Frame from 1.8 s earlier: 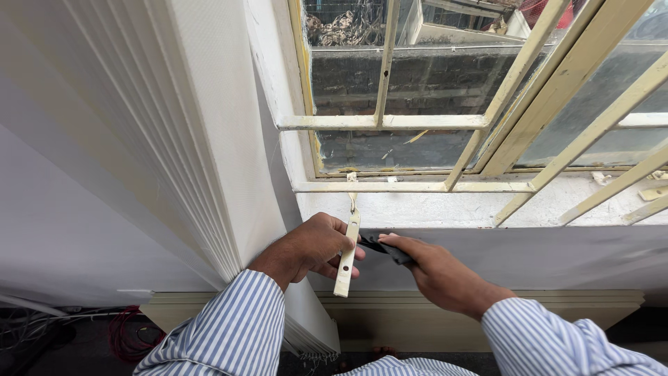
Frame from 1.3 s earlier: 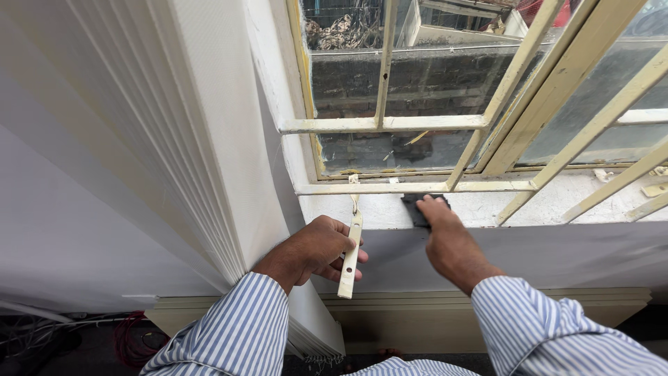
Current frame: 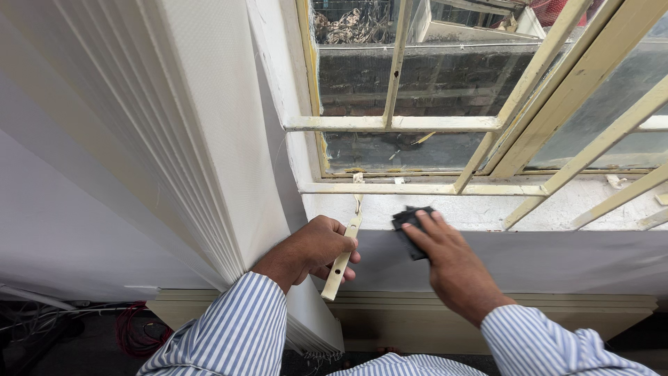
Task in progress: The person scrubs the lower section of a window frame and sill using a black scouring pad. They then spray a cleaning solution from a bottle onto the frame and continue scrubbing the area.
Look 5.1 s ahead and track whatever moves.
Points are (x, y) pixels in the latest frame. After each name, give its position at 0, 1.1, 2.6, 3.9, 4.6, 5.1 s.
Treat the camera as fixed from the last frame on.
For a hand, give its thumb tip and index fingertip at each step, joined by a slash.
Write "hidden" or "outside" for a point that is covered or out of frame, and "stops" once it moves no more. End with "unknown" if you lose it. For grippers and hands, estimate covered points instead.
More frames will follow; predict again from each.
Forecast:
black scouring pad: (411, 229) (416, 215) (451, 174) (421, 183) (432, 179) (441, 176)
right hand: (438, 253)/(408, 223) (418, 233)/(416, 202) (450, 196)/(456, 174) (432, 201)/(423, 179) (438, 199)/(438, 178) (441, 195)/(447, 175)

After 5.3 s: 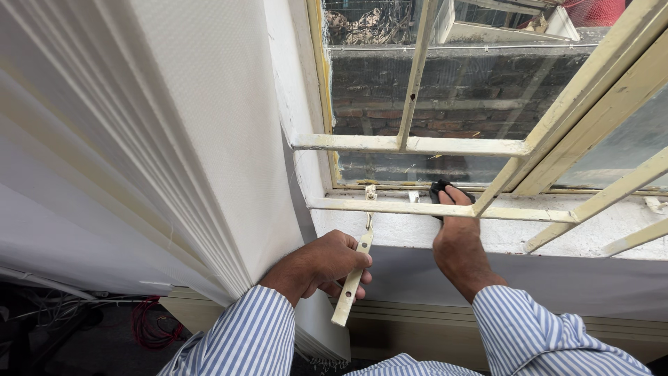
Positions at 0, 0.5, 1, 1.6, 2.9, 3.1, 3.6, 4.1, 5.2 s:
black scouring pad: (440, 193) (474, 192) (491, 187) (492, 189) (392, 186) (369, 186) (352, 191) (341, 194) (328, 217)
cream metal window stay arm: (353, 279) (353, 279) (353, 280) (353, 281) (356, 280) (355, 280) (354, 279) (352, 284) (333, 300)
left hand: (366, 260)/(359, 259) (366, 261)/(359, 260) (365, 262)/(360, 262) (366, 262)/(360, 262) (366, 262)/(361, 262) (366, 262)/(363, 264) (363, 262)/(357, 261) (363, 263)/(357, 260) (341, 292)/(343, 295)
right hand: (447, 216)/(446, 193) (471, 208)/(489, 191) (487, 210)/(503, 188) (488, 216)/(503, 193) (405, 207)/(396, 185) (385, 204)/(371, 181) (368, 208)/(356, 188) (348, 203)/(338, 187) (338, 204)/(335, 186)

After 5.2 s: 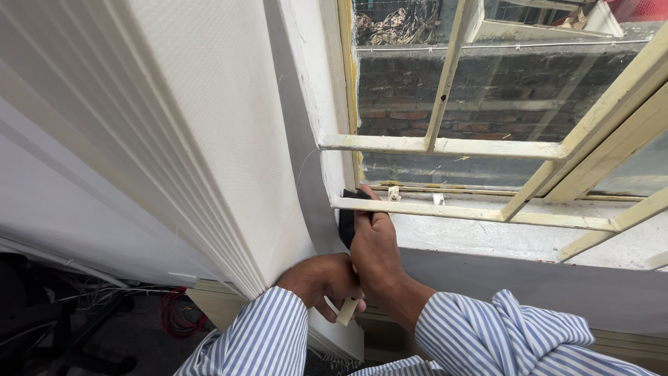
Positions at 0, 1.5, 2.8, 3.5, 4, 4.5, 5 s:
black scouring pad: (349, 218) (344, 218) (463, 217) (419, 250) (438, 240) (443, 243) (422, 236)
cream metal window stay arm: (352, 301) (361, 290) (366, 272) stops
left hand: (361, 293)/(362, 296) (362, 299)/(357, 304) (375, 231)/(356, 201) (368, 225)/(369, 196) (376, 228)/(366, 193) (376, 224)/(363, 195) (374, 217)/(360, 190)
right hand: (360, 205)/(357, 187) (352, 228)/(351, 206) (471, 234)/(463, 199) (420, 278)/(409, 239) (429, 266)/(434, 225) (438, 271)/(438, 236) (412, 258)/(411, 226)

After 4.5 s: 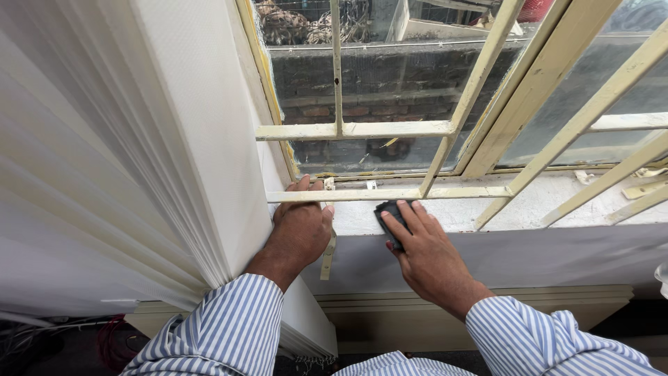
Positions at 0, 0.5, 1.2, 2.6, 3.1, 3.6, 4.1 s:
black scouring pad: (390, 220) (372, 217) (347, 226) (392, 226) (394, 223) (396, 212) (405, 219)
right hand: (389, 246)/(386, 214) (365, 237)/(362, 209) (351, 241)/(335, 213) (406, 240)/(386, 209) (388, 242)/(392, 208) (381, 232)/(394, 199) (404, 237)/(403, 206)

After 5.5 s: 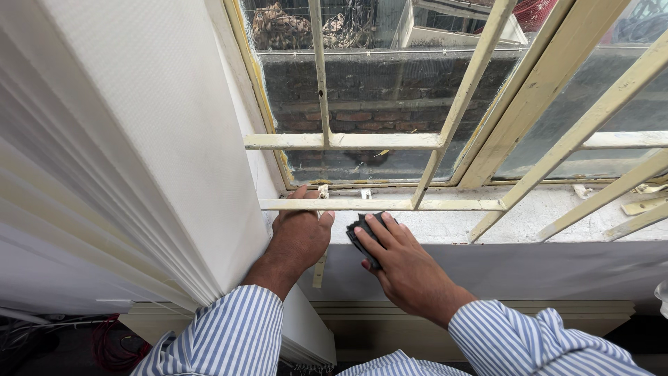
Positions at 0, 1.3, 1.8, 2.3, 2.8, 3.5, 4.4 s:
black scouring pad: (364, 236) (386, 220) (391, 227) (404, 238) (407, 237) (422, 246) (506, 211)
left hand: (328, 215)/(316, 197) (336, 220)/(317, 199) (348, 236)/(327, 211) (376, 243)/(354, 217) (395, 246)/(372, 222) (414, 245)/(389, 222) (445, 255)/(419, 223)
right hand: (366, 264)/(360, 229) (385, 236)/(392, 209) (395, 247)/(399, 213) (408, 263)/(409, 225) (417, 261)/(410, 223) (441, 270)/(419, 233) (508, 225)/(511, 197)

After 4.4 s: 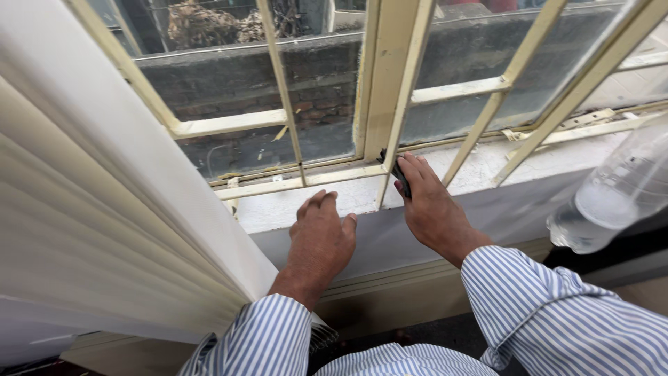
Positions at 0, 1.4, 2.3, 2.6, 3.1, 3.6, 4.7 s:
black scouring pad: (398, 173) (392, 202) (390, 201) (386, 197) (389, 193) (388, 181) (389, 177)
left hand: (352, 220)/(330, 197) (356, 210)/(337, 202) (356, 206)/(337, 196) (358, 205)/(337, 197) (351, 203)/(337, 207) (350, 200)/(334, 187) (357, 201)/(342, 201)
right hand: (400, 185)/(401, 160) (415, 225)/(393, 191) (413, 219)/(392, 187) (409, 216)/(390, 184) (413, 211)/(388, 184) (412, 201)/(383, 173) (407, 195)/(379, 170)

